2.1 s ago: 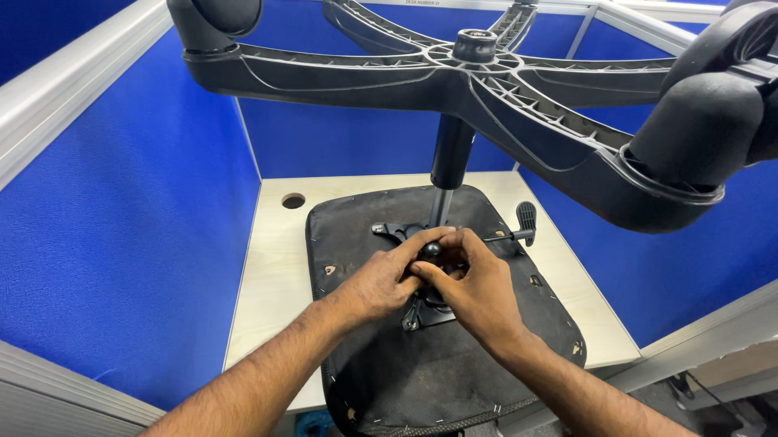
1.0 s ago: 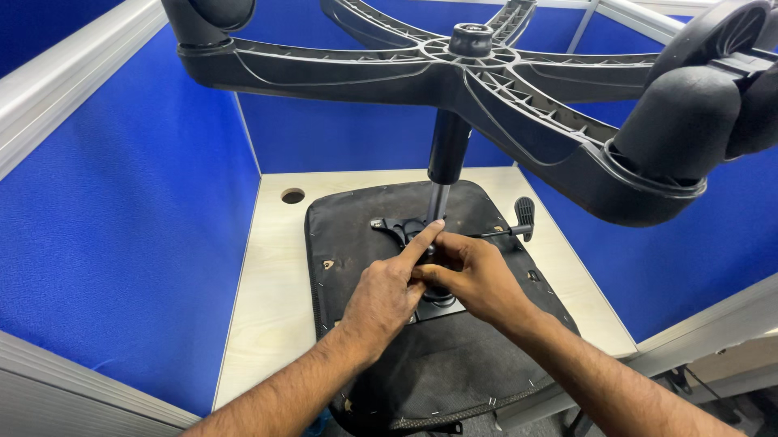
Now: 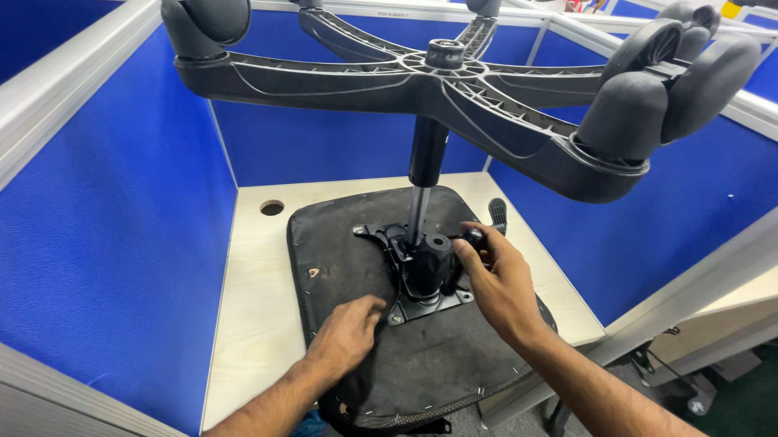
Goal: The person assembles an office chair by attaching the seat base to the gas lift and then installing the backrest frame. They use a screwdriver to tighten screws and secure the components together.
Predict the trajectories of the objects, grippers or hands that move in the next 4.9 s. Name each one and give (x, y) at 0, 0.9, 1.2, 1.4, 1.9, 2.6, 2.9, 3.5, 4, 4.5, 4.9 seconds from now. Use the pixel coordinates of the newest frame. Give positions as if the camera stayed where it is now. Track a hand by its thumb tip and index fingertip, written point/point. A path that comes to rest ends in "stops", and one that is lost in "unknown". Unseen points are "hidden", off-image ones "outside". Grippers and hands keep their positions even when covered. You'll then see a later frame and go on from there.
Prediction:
black-handled screwdriver: (474, 240) (467, 324) (466, 324) (468, 324) (469, 320) (462, 292) (459, 292) (453, 299) (454, 300) (468, 331) (490, 346)
office chair seat with wheeled base: (413, 246) (410, 247) (409, 245) (410, 244) (412, 243) (418, 241) (416, 244) (422, 246) (428, 250) (434, 249) (418, 253)
left hand: (377, 312)/(383, 302) (406, 283)/(386, 286) (403, 270)/(391, 282) (402, 275)/(391, 293) (407, 279)/(394, 284) (416, 308)/(397, 277) (409, 327)/(393, 275) (393, 303)/(394, 290) (396, 299)/(395, 278) (396, 296)/(397, 298) (394, 307)/(394, 310)
right hand: (461, 246)/(461, 230) (442, 352)/(483, 302) (443, 355)/(483, 304) (443, 354)/(481, 302) (447, 356)/(478, 302) (438, 316)/(457, 275) (439, 317)/(459, 279) (434, 320)/(462, 297) (436, 320)/(466, 297) (457, 337)/(472, 298) (463, 347)/(515, 314)

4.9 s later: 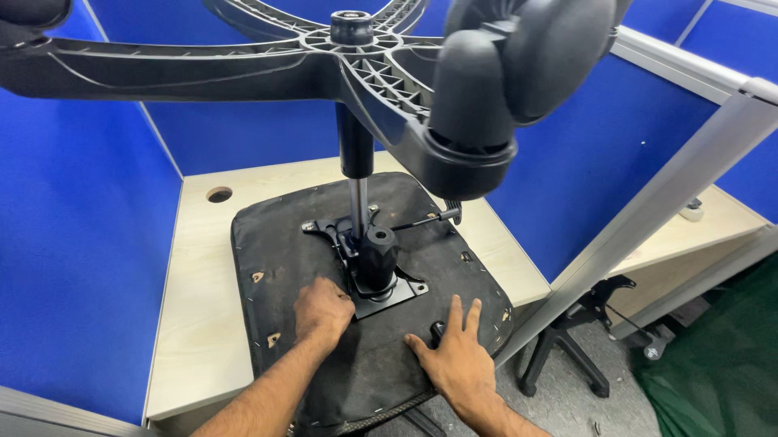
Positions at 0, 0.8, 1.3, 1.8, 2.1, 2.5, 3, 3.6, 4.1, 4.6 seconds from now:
black-handled screwdriver: (438, 333) (441, 413) (479, 374) (471, 402) (511, 374) (518, 383) (540, 385) (552, 370) (538, 367) (529, 353)
office chair seat with wheeled base: (360, 243) (358, 236) (366, 226) (359, 225) (368, 232) (371, 243) (380, 250) (387, 249) (380, 246) (372, 250)
left hand: (342, 300)/(344, 302) (274, 260)/(264, 206) (275, 253)/(246, 222) (259, 246)/(225, 224) (262, 284)/(210, 269) (264, 319)/(200, 309) (282, 353)/(216, 365) (283, 355)/(271, 371) (281, 365)/(245, 374) (283, 371)/(243, 372)
right hand: (409, 336)/(464, 297) (429, 350)/(443, 353) (460, 309)/(464, 319) (455, 324)/(454, 354) (484, 301)/(491, 332) (493, 312)/(487, 349) (509, 318)/(514, 345) (520, 302)/(530, 331) (516, 301)/(522, 324) (510, 292)/(519, 315)

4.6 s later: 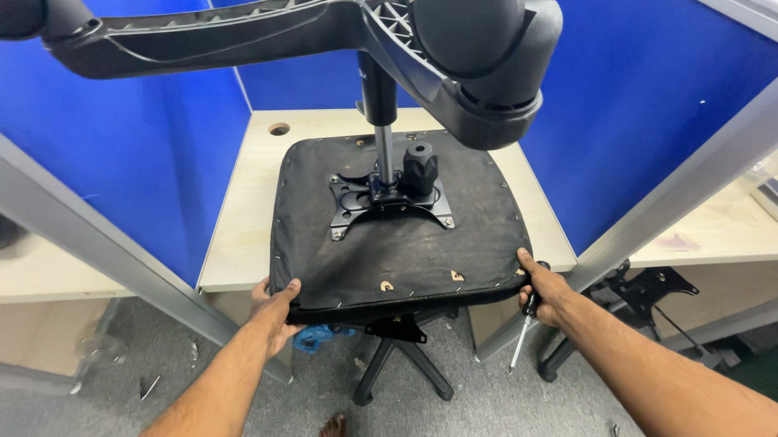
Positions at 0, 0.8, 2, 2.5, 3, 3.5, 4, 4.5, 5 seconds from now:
black-handled screwdriver: (530, 311) (507, 349) (31, 327) (47, 237) (34, 197) outside outside outside (8, 179)
left hand: (298, 281)/(269, 280) (286, 285)/(268, 279) (26, 349)/(28, 334) (6, 259)/(32, 227) outside outside outside outside outside
right hand: (521, 251)/(527, 274) (497, 278)/(522, 296) (12, 325)/(29, 290) (44, 238)/(53, 250) (11, 188)/(20, 204) outside outside outside outside/(8, 149)

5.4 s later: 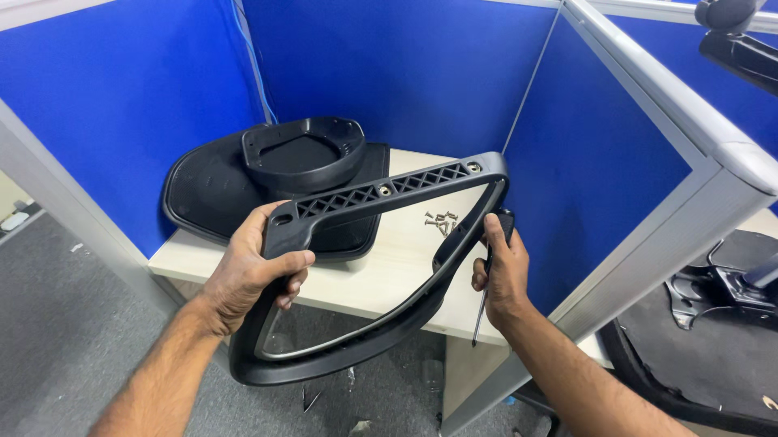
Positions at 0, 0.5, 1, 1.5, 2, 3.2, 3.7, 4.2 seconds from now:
black-handled screwdriver: (492, 261) (539, 371) outside outside outside outside outside outside
black loop armrest with silver trim: (371, 269) (379, 414) outside outside outside outside stops
left hand: (312, 257)/(301, 211) (266, 334)/(292, 336) (426, 432)/outside outside outside outside/(742, 362) outside outside/(773, 362)
right hand: (493, 214)/(484, 233) (499, 342)/(519, 348) outside outside outside outside outside outside

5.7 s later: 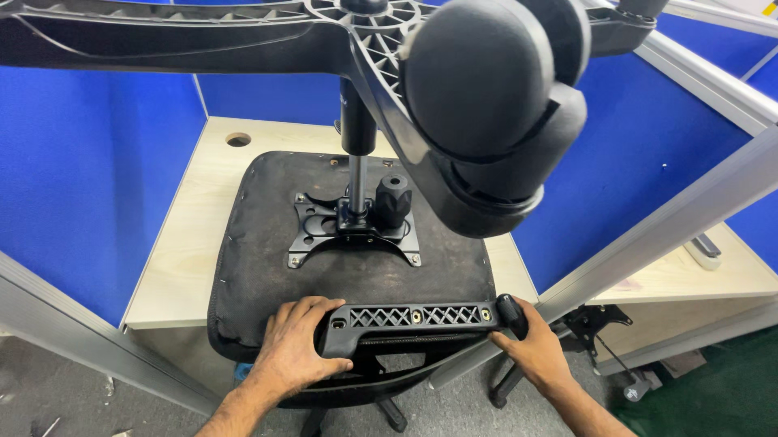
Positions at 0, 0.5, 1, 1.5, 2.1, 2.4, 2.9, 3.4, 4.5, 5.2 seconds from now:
left hand: (347, 369)/(340, 298) (353, 359)/(345, 298) (352, 356)/(348, 295) (349, 354)/(347, 296) (354, 356)/(344, 305) (356, 358)/(346, 300) (356, 358)/(343, 308) (356, 350)/(342, 301) (358, 354)/(350, 318) (358, 360)/(337, 324)
right hand: (492, 333)/(511, 299) (493, 334)/(500, 302) (496, 342)/(508, 308) (495, 343)/(502, 315) (497, 335)/(504, 302) (494, 328)/(500, 296) stops

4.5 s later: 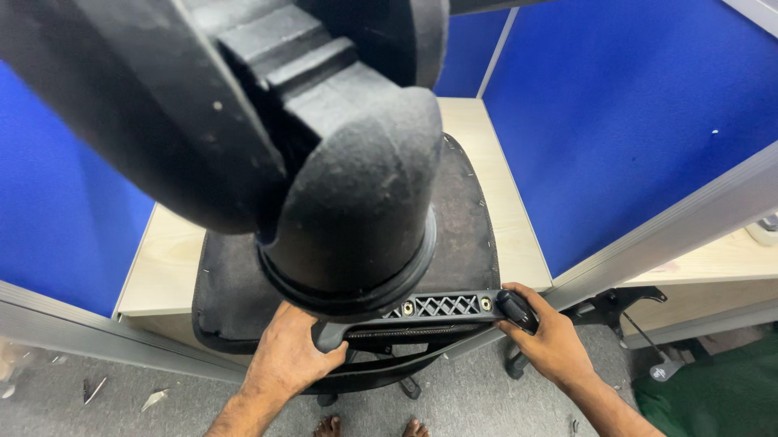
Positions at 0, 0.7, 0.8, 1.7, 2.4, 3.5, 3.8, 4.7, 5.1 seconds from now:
black-handled screwdriver: (519, 313) (523, 314) (521, 315) (519, 315) (523, 313) (520, 310) (516, 312) (527, 309) (491, 308)
left hand: (345, 347)/(339, 307) (345, 353)/(327, 312) (343, 355)/(322, 320) (342, 358)/(328, 284) (345, 359)/(327, 288) (342, 359)/(322, 291) (339, 354)/(323, 283) (348, 352)/(315, 279) (358, 320)/(337, 270)
right hand: (495, 322)/(505, 288) (498, 324)/(508, 285) (497, 324)/(508, 288) (497, 323)/(509, 285) (494, 323)/(506, 287) (491, 327)/(508, 283) (488, 327)/(504, 283) (505, 308)/(511, 282) (480, 317)/(470, 282)

